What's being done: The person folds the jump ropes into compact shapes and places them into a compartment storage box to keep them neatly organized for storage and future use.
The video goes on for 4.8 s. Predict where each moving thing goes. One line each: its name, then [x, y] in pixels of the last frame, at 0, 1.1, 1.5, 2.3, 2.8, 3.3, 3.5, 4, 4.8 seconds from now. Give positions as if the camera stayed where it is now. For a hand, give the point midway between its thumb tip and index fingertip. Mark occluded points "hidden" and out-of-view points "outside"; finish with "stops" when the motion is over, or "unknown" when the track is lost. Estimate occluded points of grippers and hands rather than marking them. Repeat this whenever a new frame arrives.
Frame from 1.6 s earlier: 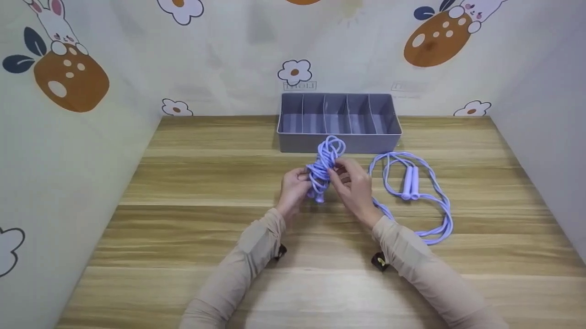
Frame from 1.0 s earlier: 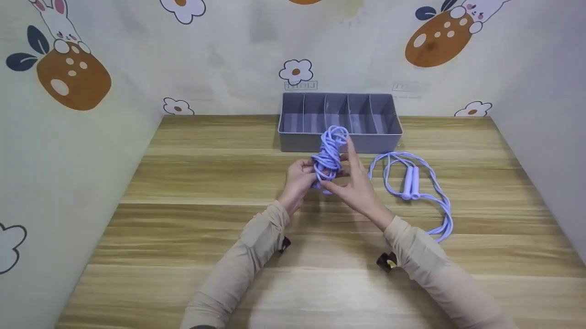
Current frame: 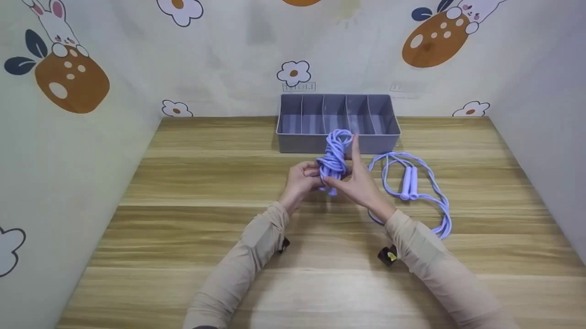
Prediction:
light blue jump rope: [334, 159] [335, 140] [339, 132] [339, 111] [340, 107] [338, 107] [338, 109] [335, 120] [334, 121]
left hand: [320, 177] [322, 160] [325, 151] [328, 130] [330, 124] unknown
right hand: [337, 159] [335, 153] [337, 143] [340, 121] [341, 111] [339, 112] [339, 112] [342, 114] [353, 131]

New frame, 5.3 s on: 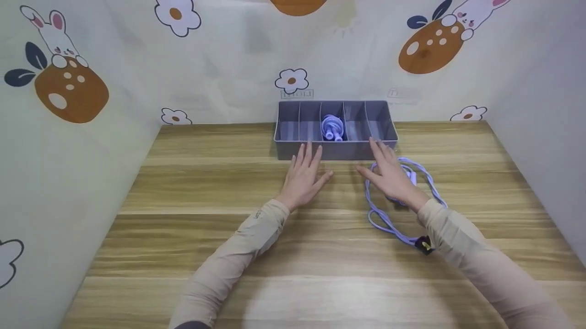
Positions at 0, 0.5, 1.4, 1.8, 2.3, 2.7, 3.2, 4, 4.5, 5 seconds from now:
right hand: [362, 155] [380, 168] [415, 187] [421, 191] [423, 192] [429, 193] [434, 190] stops

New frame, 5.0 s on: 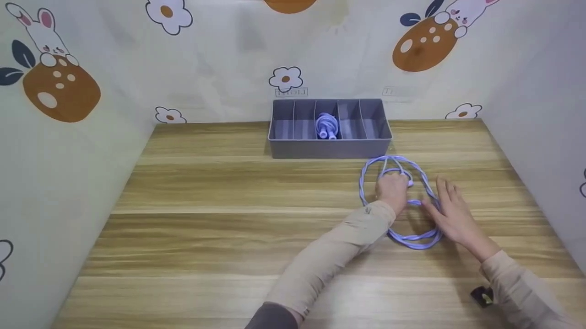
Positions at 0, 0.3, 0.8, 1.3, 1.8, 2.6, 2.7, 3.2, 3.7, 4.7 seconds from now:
light blue jump rope: [407, 186] [406, 186] [403, 178] [392, 169] [380, 170] [361, 173] [360, 174] [349, 164] [327, 148] [305, 145]
left hand: [398, 188] [395, 188] [388, 185] [374, 180] [356, 174] [330, 169] [327, 170] [319, 172] [306, 165] [297, 161]

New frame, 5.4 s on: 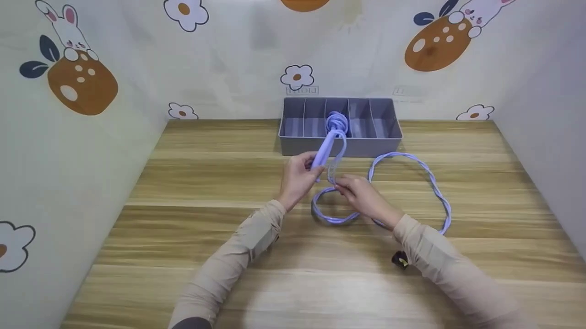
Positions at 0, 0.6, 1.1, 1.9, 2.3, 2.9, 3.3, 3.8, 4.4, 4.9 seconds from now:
light blue jump rope: [328, 148] [338, 162] [348, 181] [340, 157] [326, 148] [329, 163] [328, 173] [339, 185] [340, 179] [341, 168]
left hand: [319, 165] [309, 180] [323, 178] [322, 164] [310, 160] [306, 171] [307, 176] [315, 182] [319, 178] [322, 173]
right hand: [331, 193] [333, 187] [337, 169] [330, 165] [322, 180] [319, 194] [329, 187] [330, 180] [330, 166] [329, 161]

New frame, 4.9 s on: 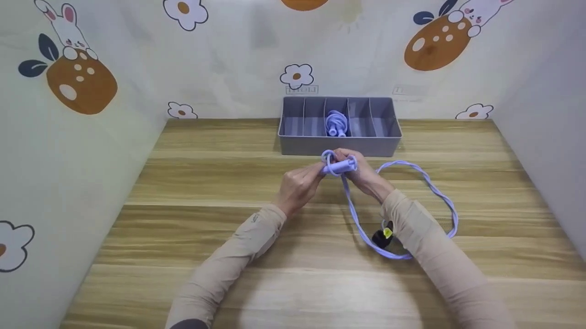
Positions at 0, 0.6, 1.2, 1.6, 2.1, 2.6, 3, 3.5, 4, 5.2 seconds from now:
light blue jump rope: [341, 167] [335, 156] [319, 145] [311, 146] [299, 145] [309, 155] [320, 168] [334, 182] [341, 182] [323, 142]
left hand: [322, 172] [316, 164] [303, 155] [295, 155] [283, 155] [290, 161] [303, 171] [318, 184] [323, 183] [307, 152]
right hand: [329, 160] [324, 168] [311, 175] [301, 193] [312, 201] [320, 192] [327, 160] [339, 139] [338, 140] [318, 169]

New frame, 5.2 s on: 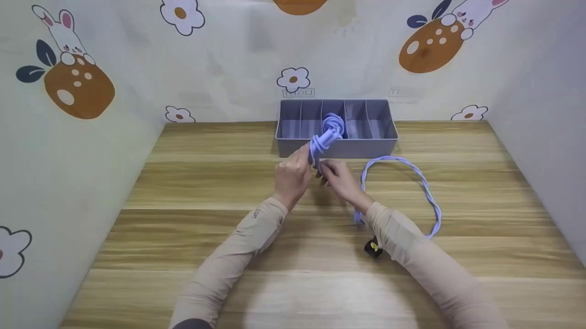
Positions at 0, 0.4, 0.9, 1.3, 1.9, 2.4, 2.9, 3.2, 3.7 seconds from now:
light blue jump rope: [320, 144] [311, 144] [308, 147] [307, 147] [300, 145] [300, 145] [310, 155] [321, 167] [334, 184]
left hand: [304, 155] [297, 154] [292, 158] [289, 157] [284, 156] [283, 156] [291, 163] [301, 171] [315, 181]
right hand: [315, 171] [308, 178] [311, 185] [316, 190] [324, 191] [332, 196] [329, 199] [333, 191] [333, 165]

